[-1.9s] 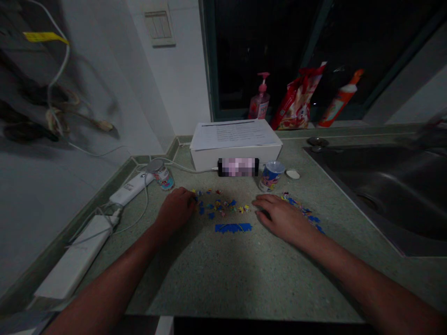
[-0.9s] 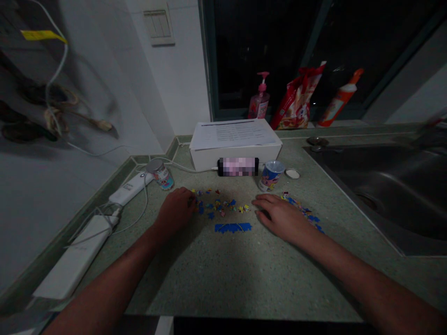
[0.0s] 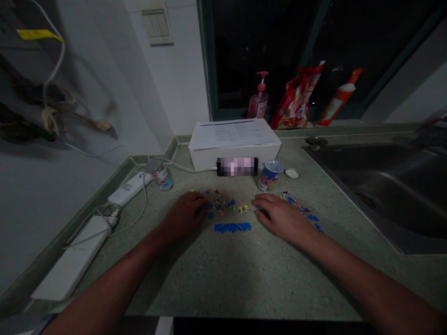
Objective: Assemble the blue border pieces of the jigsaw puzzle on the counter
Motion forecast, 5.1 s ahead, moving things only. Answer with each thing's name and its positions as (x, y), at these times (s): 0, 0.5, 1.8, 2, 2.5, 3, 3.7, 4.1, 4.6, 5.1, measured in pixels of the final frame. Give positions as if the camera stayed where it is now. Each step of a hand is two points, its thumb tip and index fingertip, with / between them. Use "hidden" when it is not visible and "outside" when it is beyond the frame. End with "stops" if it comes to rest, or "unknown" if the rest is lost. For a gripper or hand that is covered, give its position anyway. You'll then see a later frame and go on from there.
left hand: (203, 209)/(209, 205) (203, 209)/(207, 206) (203, 209)/(210, 206) (204, 209)/(209, 207) (204, 209)/(206, 208) (204, 206)/(206, 204) (204, 206)/(207, 203) (205, 207)/(208, 204) (205, 208)/(210, 206) (209, 211)/(218, 206)
right hand: (258, 210)/(251, 206) (259, 211)/(251, 206) (259, 210)/(251, 206) (259, 210)/(252, 206) (257, 211)/(250, 206) (247, 219)/(237, 215) (240, 205)/(226, 199) (238, 208)/(227, 202) (240, 212)/(229, 210) (244, 210)/(235, 206)

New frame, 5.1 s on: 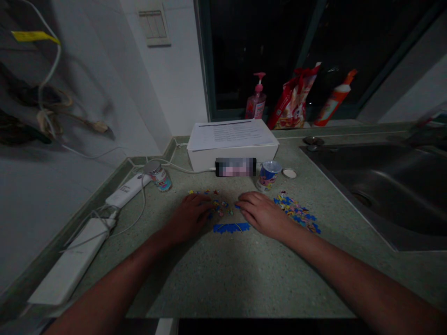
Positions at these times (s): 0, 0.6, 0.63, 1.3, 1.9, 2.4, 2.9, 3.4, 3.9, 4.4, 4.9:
left hand: (208, 212)/(217, 207) (210, 212)/(215, 210) (210, 213)/(216, 211) (213, 216)/(218, 215) (211, 214)/(216, 211) (204, 206)/(207, 207) stops
right hand: (243, 210)/(234, 207) (247, 208)/(238, 205) (248, 207)/(239, 204) (255, 205)/(249, 206) (254, 206)/(249, 207) (255, 206)/(249, 207) (254, 210)/(249, 208) (253, 209)/(251, 208) (252, 209)/(252, 209) (254, 200)/(248, 199) (249, 208)/(241, 205)

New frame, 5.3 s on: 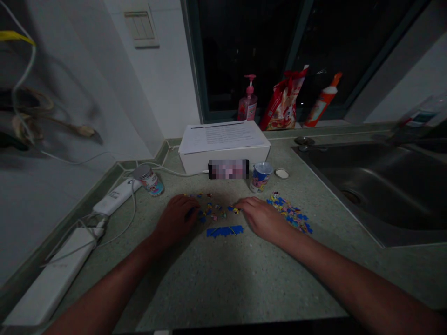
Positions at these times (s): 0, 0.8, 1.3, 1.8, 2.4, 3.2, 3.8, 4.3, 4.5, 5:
left hand: (196, 209)/(200, 209) (196, 210)/(200, 210) (196, 210)/(200, 209) (196, 209)/(200, 209) (196, 209)/(200, 209) (195, 209)/(200, 209) (196, 210)/(200, 209) (198, 214)/(202, 213) (200, 221)/(204, 216) (199, 221)/(202, 221)

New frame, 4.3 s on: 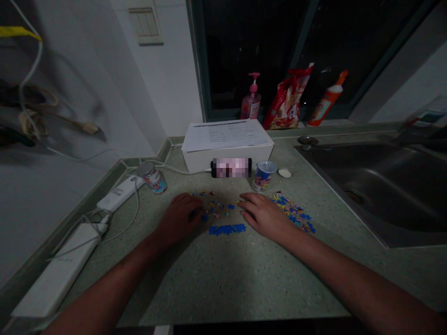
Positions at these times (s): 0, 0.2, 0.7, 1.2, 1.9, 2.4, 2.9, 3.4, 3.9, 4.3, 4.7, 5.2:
left hand: (201, 212)/(204, 210) (202, 219)/(207, 214) (201, 219)/(205, 218) (192, 210)/(197, 208) (196, 212)/(200, 209) (195, 214)/(201, 211) (195, 213)/(200, 211) (195, 213)/(199, 210) (202, 221)/(205, 217) (202, 221)/(205, 218) (202, 222)/(206, 219) (205, 222)/(207, 217)

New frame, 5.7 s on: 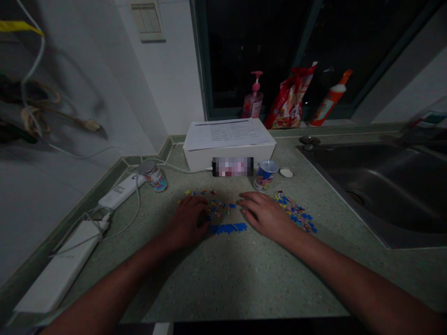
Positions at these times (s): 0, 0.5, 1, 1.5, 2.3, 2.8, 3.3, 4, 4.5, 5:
small blue jigsaw piece: hidden hidden hidden hidden (228, 233) (249, 221) (240, 215) (233, 221) (230, 207) hidden
left hand: (205, 222)/(208, 217) (206, 221)/(207, 220) (217, 229)/(219, 233) (224, 234)/(223, 239) (223, 234)/(224, 236) (217, 230)/(218, 233) (218, 227)/(221, 222) (210, 218)/(213, 219) (198, 216)/(202, 219) (204, 216)/(207, 215)
right hand: (244, 210)/(237, 206) (244, 210)/(237, 206) (232, 229)/(228, 228) (232, 235)/(230, 237) (232, 234)/(235, 237) (254, 220)/(252, 224) (242, 213)/(242, 216) (234, 222)/(232, 221) (234, 208)/(231, 207) (226, 204)/(223, 204)

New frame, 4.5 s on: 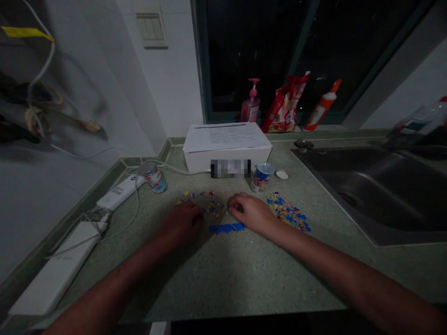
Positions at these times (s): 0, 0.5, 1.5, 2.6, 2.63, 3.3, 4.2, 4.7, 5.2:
blue and white jigsaw piece: hidden hidden (223, 204) (242, 216) (245, 221) (246, 227) stops
left hand: (196, 217)/(201, 220) (202, 216)/(206, 216) (201, 218)/(206, 216) (209, 223)/(214, 223) (210, 225)/(216, 224) (214, 234)/(220, 233) (214, 234)/(221, 233) (214, 234)/(220, 234) (202, 218)/(205, 222)
right hand: (232, 209)/(229, 208) (224, 205)/(221, 205) (225, 205)/(222, 201) (241, 217)/(242, 216) (244, 219)/(244, 218) (246, 226)/(245, 226) (249, 228)/(247, 227) (249, 222)/(248, 225) (253, 228)/(251, 230)

